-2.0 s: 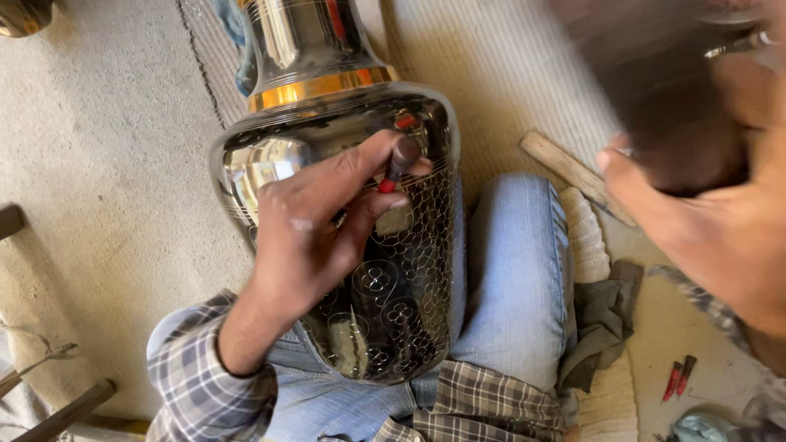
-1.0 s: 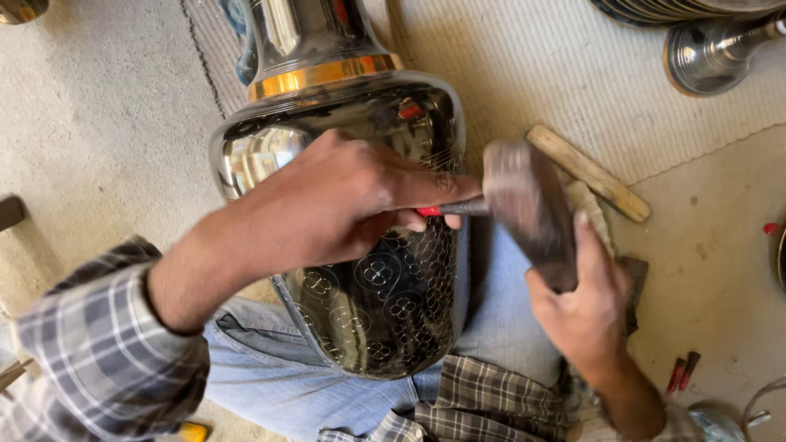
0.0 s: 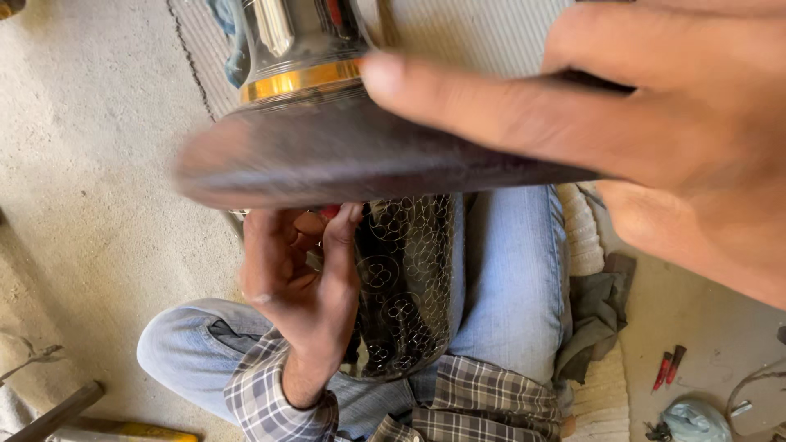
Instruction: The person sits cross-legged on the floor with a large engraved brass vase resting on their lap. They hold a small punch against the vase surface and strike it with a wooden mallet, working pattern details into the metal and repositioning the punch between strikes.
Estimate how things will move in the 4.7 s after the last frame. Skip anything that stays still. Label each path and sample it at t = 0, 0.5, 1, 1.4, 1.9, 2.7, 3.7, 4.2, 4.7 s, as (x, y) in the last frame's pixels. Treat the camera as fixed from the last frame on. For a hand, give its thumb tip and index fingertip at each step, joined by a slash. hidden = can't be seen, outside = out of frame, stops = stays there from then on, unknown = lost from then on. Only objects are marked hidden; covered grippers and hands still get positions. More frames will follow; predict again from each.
dark wooden mallet: (399, 150) (719, 101) (515, 192) (486, 155) (332, 111) (681, 107) (557, 132) (367, 228) (625, 120)
small metal punch with red band: (327, 211) (366, 177) (443, 210) (400, 200) (312, 209) (329, 213) (351, 207) (341, 213) (331, 218)
left hand: (338, 206)/(295, 174) (380, 196)/(371, 149) (375, 221)/(449, 188) (381, 203)/(406, 171) (344, 213)/(306, 183) (358, 219)/(322, 188) (358, 209)/(358, 182) (333, 254)/(262, 244) (364, 228)/(324, 202)
right hand: (556, 138)/(430, 87) (610, 160)/(615, 141) (536, 253)/(569, 186) (538, 209)/(552, 118) (495, 156)/(401, 117) (574, 180)/(525, 140) (548, 192)/(519, 86) (432, 158)/(265, 86) (558, 193)/(532, 89)

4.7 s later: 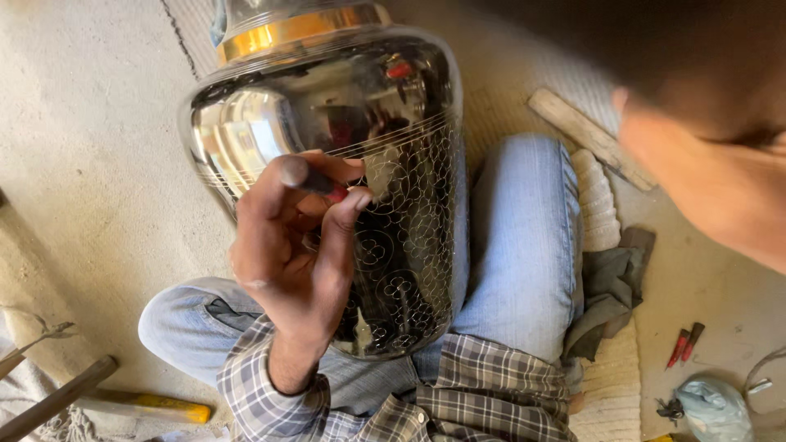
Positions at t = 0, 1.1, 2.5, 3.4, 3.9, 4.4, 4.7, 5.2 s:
dark wooden mallet: (669, 49) (386, 197) (550, 102) (346, 152) (379, 52) (463, 141) (597, 169) (480, 148)
small metal punch with red band: (317, 183) hidden (397, 174) (306, 219) (312, 186) (393, 196) (442, 209) (373, 206)
left hand: (356, 195)/(307, 164) (334, 223)/(308, 204) (398, 188)/(402, 143) (340, 213)/(291, 190) (354, 193)/(294, 166) (394, 203)/(398, 164) (397, 220)/(445, 195) (378, 210)/(383, 190)
right hand: (579, 149)/(552, 12) (507, 180)/(412, 118) (573, 190)/(608, 56) (501, 150)/(392, 70) (615, 121)/(575, 37) (560, 192)/(536, 119) (538, 246)/(597, 163) (545, 199)/(523, 139)

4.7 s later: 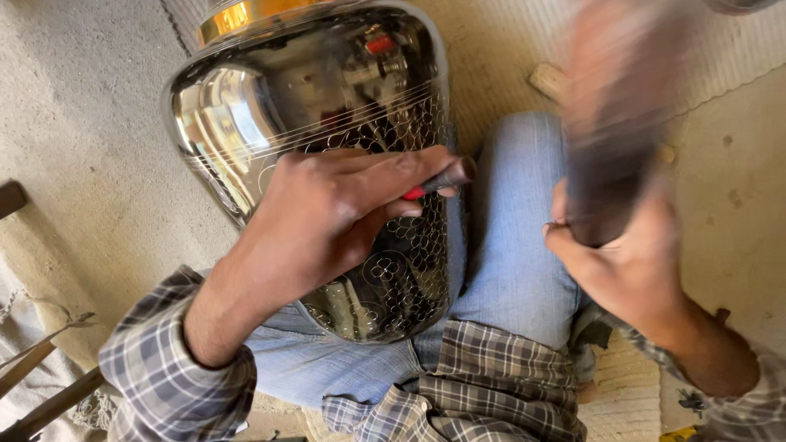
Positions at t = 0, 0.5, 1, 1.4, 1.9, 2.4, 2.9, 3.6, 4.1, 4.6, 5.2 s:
dark wooden mallet: (617, 129) (480, 110) (330, 132) (439, 25) (473, 108) (598, 166) (486, 113) (576, 135) (538, 214) (597, 117) (316, 89)
small metal punch with red band: (438, 180) (364, 180) (326, 209) (327, 180) (386, 165) (458, 206) (374, 171) (437, 183) (465, 220) (399, 162) (313, 208)
left hand: (391, 195)/(441, 163) (370, 184)/(372, 160) (341, 201)/(298, 179) (355, 183)/(316, 154) (390, 176)/(388, 139) (414, 210)/(470, 187) (382, 184)/(376, 147) (406, 202)/(443, 166) (430, 215)/(486, 204) (396, 187)/(404, 127) (353, 204)/(296, 190)
right hand: (551, 221)/(617, 121) (556, 167)/(526, 91) (624, 131)/(460, 94) (621, 57)/outside (570, 176)/(575, 60) (531, 253)/(584, 175) (564, 187)/(552, 92) (554, 225)/(617, 120) (538, 270)/(621, 213) (557, 226)/(661, 136) (601, 137)/(433, 87)

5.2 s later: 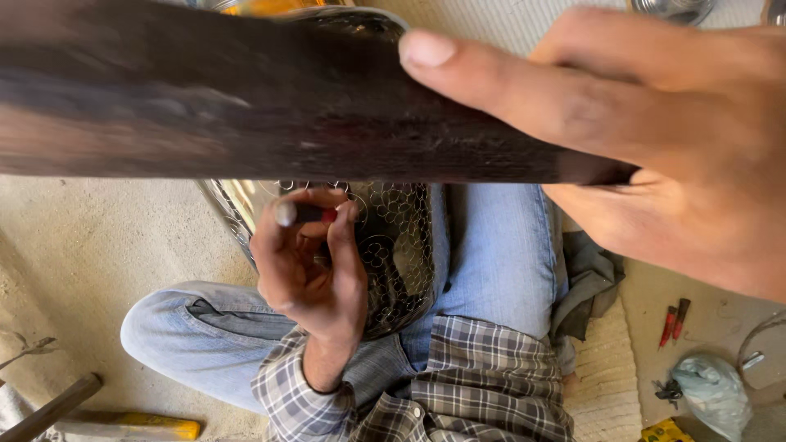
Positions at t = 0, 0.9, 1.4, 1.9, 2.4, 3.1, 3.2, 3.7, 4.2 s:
dark wooden mallet: (319, 108) (609, 182) (580, 229) (515, 185) (424, 80) (60, 34) outside outside (551, 126)
small metal punch with red band: (307, 214) (363, 155) (447, 204) (425, 182) (328, 185) (213, 227) (226, 224) (290, 208) (414, 162)
left hand: (341, 211)/(293, 197) (377, 180)/(367, 119) (426, 222)/(476, 190) (402, 197)/(438, 159) (345, 188)/(318, 158) (295, 213)/(214, 216) (302, 224)/(185, 237) (329, 203)/(267, 184) (390, 178)/(423, 132)
right hand: (537, 144)/(410, 106) (534, 262)/(558, 236) (529, 283)/(603, 234) (538, 250)/(569, 183) (541, 170)/(530, 57) unknown

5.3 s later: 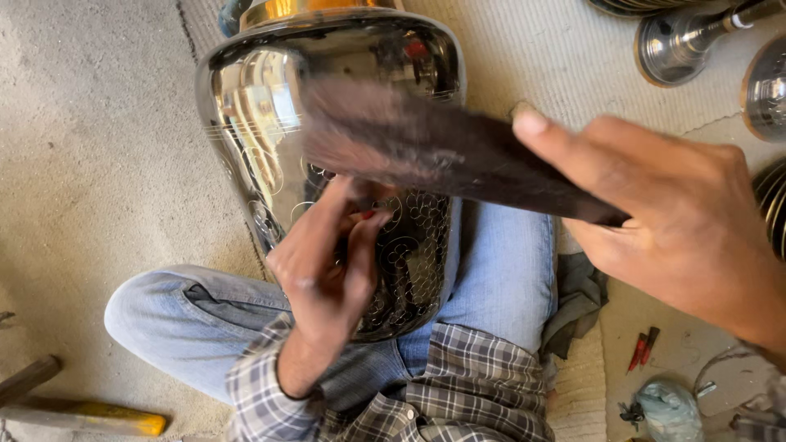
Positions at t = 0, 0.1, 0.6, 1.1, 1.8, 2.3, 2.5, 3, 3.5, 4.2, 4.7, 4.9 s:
dark wooden mallet: (454, 153) (394, 140) (276, 109) (415, 112) (646, 228) (565, 210) (539, 172) (415, 128) (335, 83) (516, 158) (606, 220) (646, 263)
small metal punch with red band: (365, 203) (339, 211) (310, 217) (372, 188) (463, 227) (459, 217) (427, 193) (298, 195) (328, 181) (408, 180) (461, 203) (460, 222)
left hand: (373, 203)/(366, 184) (361, 216)/(346, 204) (349, 218)/(293, 203) (386, 202)/(366, 167) (423, 230)/(487, 219) (389, 220)/(458, 204) (384, 208)/(432, 168) (336, 199)/(289, 171) (355, 191)/(315, 157) (393, 202)/(417, 156) (402, 204)/(482, 185) (411, 217)/(488, 204)
right hand: (566, 198)/(534, 126) (562, 203)/(500, 117) (533, 163)/(424, 91) (560, 174)/(481, 91) (552, 268)/(640, 229) (546, 262)/(602, 205) (558, 229)/(593, 160) (547, 165)/(477, 75) (514, 136)/(371, 43) (584, 217)/(579, 138) (554, 271)/(637, 219) (549, 270)/(641, 251)

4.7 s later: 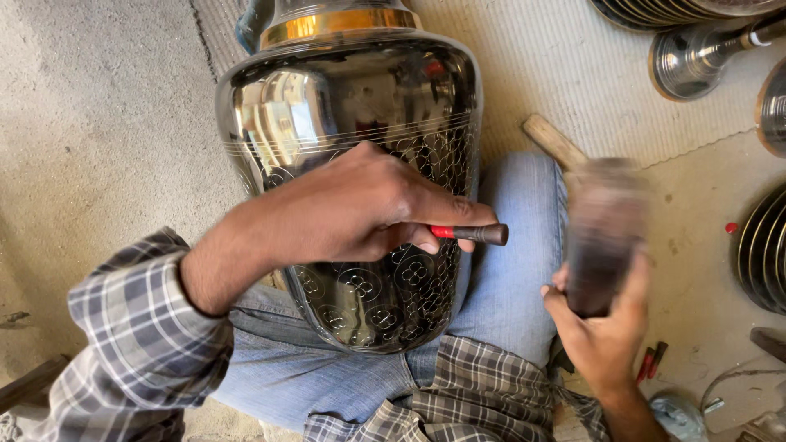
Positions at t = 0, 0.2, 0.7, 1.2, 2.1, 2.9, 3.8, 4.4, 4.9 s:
dark wooden mallet: (602, 243) (638, 286) (530, 184) (362, 111) (503, 209) (552, 280) (489, 223) (445, 216) (535, 237)
small metal punch with red band: (469, 233) (468, 250) (414, 192) (325, 206) (429, 230) (453, 267) (374, 234) (396, 239) (439, 251)
left hand: (416, 231)/(489, 220) (424, 243)/(494, 236) (388, 195)/(421, 154) (362, 204)/(315, 187) (401, 240)/(428, 221) (425, 268)/(471, 262) (393, 238)/(379, 218) (397, 242)/(396, 231) (407, 259)/(441, 241)
right hand: (553, 288)/(630, 245) (549, 287)/(633, 274) (561, 227)/(589, 164) (594, 133)/(487, 82) (531, 265)/(543, 207) (500, 305)/(552, 277) (512, 255)/(526, 231) (520, 247)/(493, 215) (502, 283)/(538, 242)

